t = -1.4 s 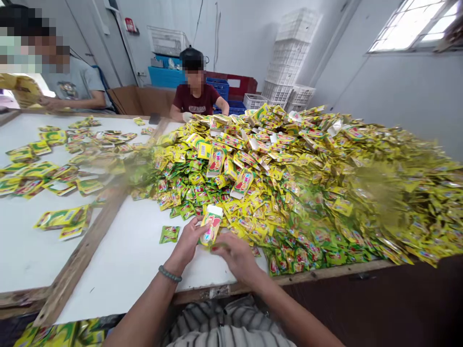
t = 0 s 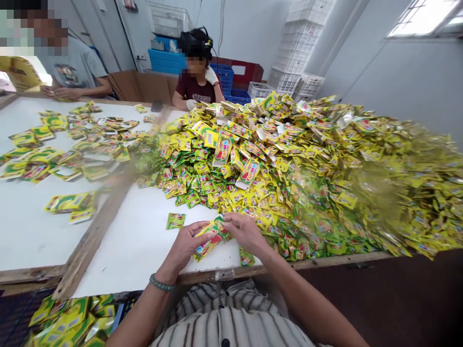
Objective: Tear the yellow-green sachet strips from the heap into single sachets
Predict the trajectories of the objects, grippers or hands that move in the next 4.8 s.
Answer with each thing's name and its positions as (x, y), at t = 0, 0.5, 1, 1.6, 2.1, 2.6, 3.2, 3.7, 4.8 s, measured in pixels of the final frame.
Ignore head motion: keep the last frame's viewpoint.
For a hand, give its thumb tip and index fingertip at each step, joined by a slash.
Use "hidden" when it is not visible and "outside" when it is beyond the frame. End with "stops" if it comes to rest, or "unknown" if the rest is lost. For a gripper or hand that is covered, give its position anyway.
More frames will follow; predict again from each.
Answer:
yellow printed carton: (209, 238) (198, 245) hidden hidden hidden hidden hidden hidden hidden
green sachet: (176, 221) (176, 221) (176, 221) (176, 221) (171, 224) (187, 234) (219, 216) hidden (220, 219)
yellow sachet: hidden hidden hidden (169, 195) (156, 225) (181, 237) (215, 219) hidden hidden
yellow printed carton: (248, 173) (248, 173) (248, 173) (248, 173) (248, 173) (248, 173) (248, 173) (241, 178) (205, 238)
left hand: (215, 235)/(214, 225) (205, 246)/(205, 244) (140, 169)/(140, 167) (173, 196)/(170, 198) (158, 219)/(157, 220) (186, 223)/(189, 226) (216, 222)/(209, 212) (221, 219)/(220, 225) (206, 233)/(205, 231)
right hand: (219, 223)/(219, 231) (202, 235)/(205, 243) (215, 206)/(209, 196) (216, 207)/(213, 211) (177, 226)/(173, 216) (189, 231)/(194, 231) (219, 217)/(221, 220) (244, 177)/(248, 174) (216, 222)/(211, 218)

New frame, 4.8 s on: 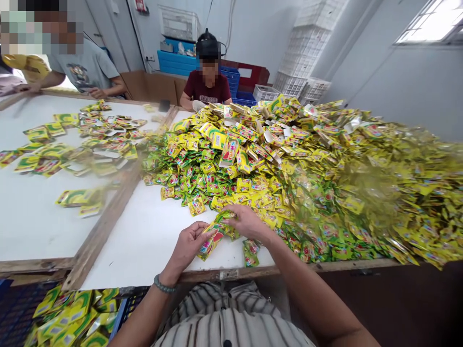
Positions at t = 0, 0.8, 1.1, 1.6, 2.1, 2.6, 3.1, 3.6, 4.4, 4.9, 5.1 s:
green sachet: (227, 219) (224, 228) hidden hidden hidden hidden hidden hidden hidden hidden hidden
yellow printed carton: (213, 236) (209, 242) (209, 244) (188, 224) hidden hidden hidden hidden hidden hidden hidden
yellow-green sachet bunch: hidden hidden hidden hidden hidden (223, 199) (214, 215) (221, 213) (228, 210) (233, 199) (229, 205)
yellow printed carton: hidden hidden hidden hidden hidden hidden hidden hidden (212, 195) (210, 223) (211, 228)
left hand: (214, 232)/(212, 230) (219, 238)/(217, 226) (216, 239)/(216, 228) (189, 212)/(187, 215) (188, 181)/(181, 179) (202, 208)/(200, 206) (211, 218)/(210, 212) (220, 216)/(213, 215) (217, 206)/(211, 199) (214, 228)/(213, 218) (210, 227)/(212, 219)
right hand: (223, 221)/(218, 217) (221, 225)/(223, 224) (216, 229)/(213, 237) (213, 228)/(213, 224) (216, 189)/(212, 178) (225, 199)/(225, 194) (223, 211)/(226, 213) (220, 214)/(222, 217) (224, 212)/(221, 208) (228, 207)/(226, 202) (226, 205)/(224, 202)

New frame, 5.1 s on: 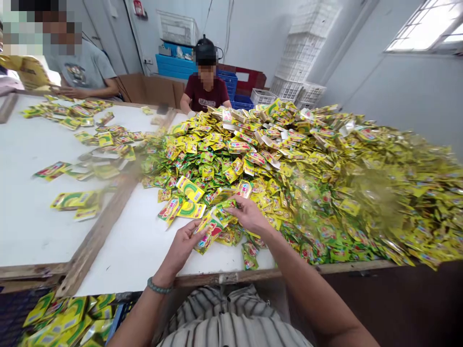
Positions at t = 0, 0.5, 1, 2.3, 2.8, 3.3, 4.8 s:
yellow printed carton: (209, 230) (209, 231) (211, 236) (205, 244) (201, 238) hidden hidden
yellow printed carton: hidden hidden (218, 204) (218, 204) (218, 204) (218, 204) (191, 255)
left hand: (208, 229)/(210, 222) (209, 229)/(208, 222) (208, 231)/(208, 226) (209, 238)/(210, 230) (204, 231)/(201, 227) (162, 174)/(162, 168) (194, 246)/(192, 237)
right hand: (225, 208)/(222, 204) (223, 213)/(227, 213) (229, 217)/(229, 216) (208, 236)/(212, 218) (217, 221)/(217, 209) (223, 212)/(224, 199) (202, 235)/(207, 236)

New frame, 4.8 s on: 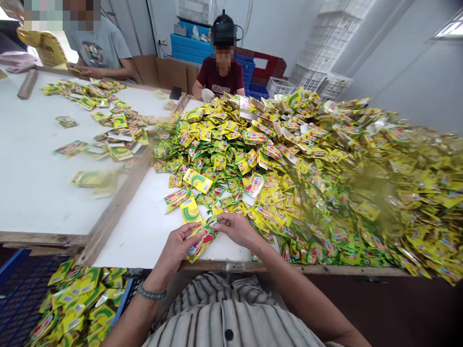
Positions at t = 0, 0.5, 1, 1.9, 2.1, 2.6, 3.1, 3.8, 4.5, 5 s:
yellow printed carton: (201, 241) (194, 230) (200, 235) (207, 235) (206, 239) (206, 247) hidden hidden hidden hidden
yellow sachet: hidden (223, 204) (219, 217) (219, 218) hidden hidden hidden hidden hidden hidden
yellow-green sachet bunch: hidden hidden hidden hidden hidden hidden hidden (237, 204) (234, 218) (232, 218)
left hand: (205, 233)/(202, 224) (196, 224)/(191, 218) (205, 226)/(202, 218) (214, 227)/(211, 218) (215, 228)/(212, 221) (216, 243)/(216, 238) (177, 175)/(178, 177) (230, 200)/(226, 201) (232, 225)/(228, 223) (232, 223)/(224, 219)
right hand: (212, 224)/(217, 225) (222, 208)/(220, 207) (215, 213)/(219, 213) (220, 217)/(218, 210) (217, 224)/(218, 212) (210, 233)/(210, 216) (215, 205)/(214, 207) (236, 200)/(238, 196) (237, 222)/(238, 220) (235, 220)/(234, 211)

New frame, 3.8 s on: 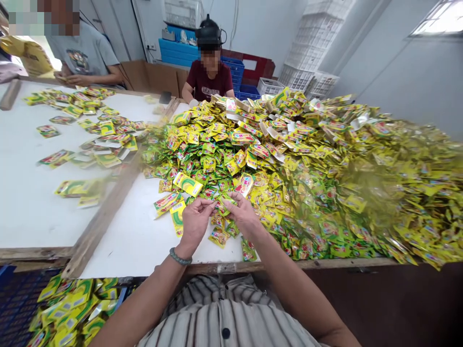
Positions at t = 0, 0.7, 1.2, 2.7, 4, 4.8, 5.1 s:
yellow-green sachet bunch: (225, 204) (224, 219) (221, 219) (241, 220) (253, 216) hidden hidden
yellow printed carton: (245, 186) (245, 186) (245, 186) (245, 186) (217, 215) (222, 221) (217, 223)
left hand: (218, 201)/(214, 203) (222, 226)/(218, 224) (220, 224)/(214, 220) (239, 222)/(233, 214) (220, 213)/(216, 208) (223, 217)/(220, 212) (222, 220)/(217, 215)
right hand: (223, 201)/(226, 196) (226, 223)/(227, 221) (224, 220)/(223, 211) (240, 221)/(238, 223) (253, 205)/(251, 199) (239, 216)/(238, 215) (228, 219)/(227, 211)

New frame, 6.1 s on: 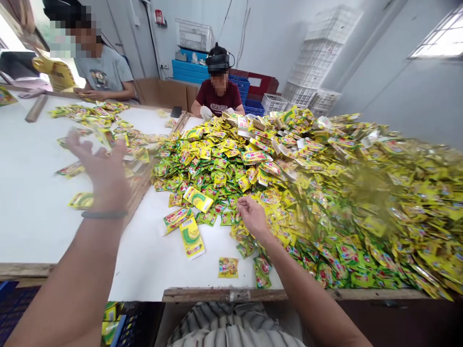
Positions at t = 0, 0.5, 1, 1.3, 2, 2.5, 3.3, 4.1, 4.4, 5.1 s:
yellow-green sachet bunch: hidden (237, 211) (234, 245) (228, 249) (221, 241) (239, 236) (244, 236) (235, 238) hidden hidden
yellow printed carton: (176, 219) (176, 219) (176, 219) (176, 219) (179, 214) (189, 224) (221, 251) (219, 253) (217, 257) (149, 171)
left hand: (142, 147)/(107, 138) (227, 250)/(223, 245) (228, 246)/(221, 243) (224, 244)/(220, 245) (190, 221)/(182, 203) (187, 211)/(189, 212) (222, 245)/(219, 236) (221, 246)/(220, 239) (221, 248)/(219, 242) (154, 171)/(125, 162)
right hand: (238, 205)/(235, 203) (239, 213)/(233, 208) (236, 243)/(231, 236) (231, 246)/(226, 234) (218, 240)/(219, 236) (236, 235)/(236, 228) (239, 235)/(237, 229) (236, 239)/(235, 244) (224, 254)/(226, 258) (246, 215)/(239, 203)

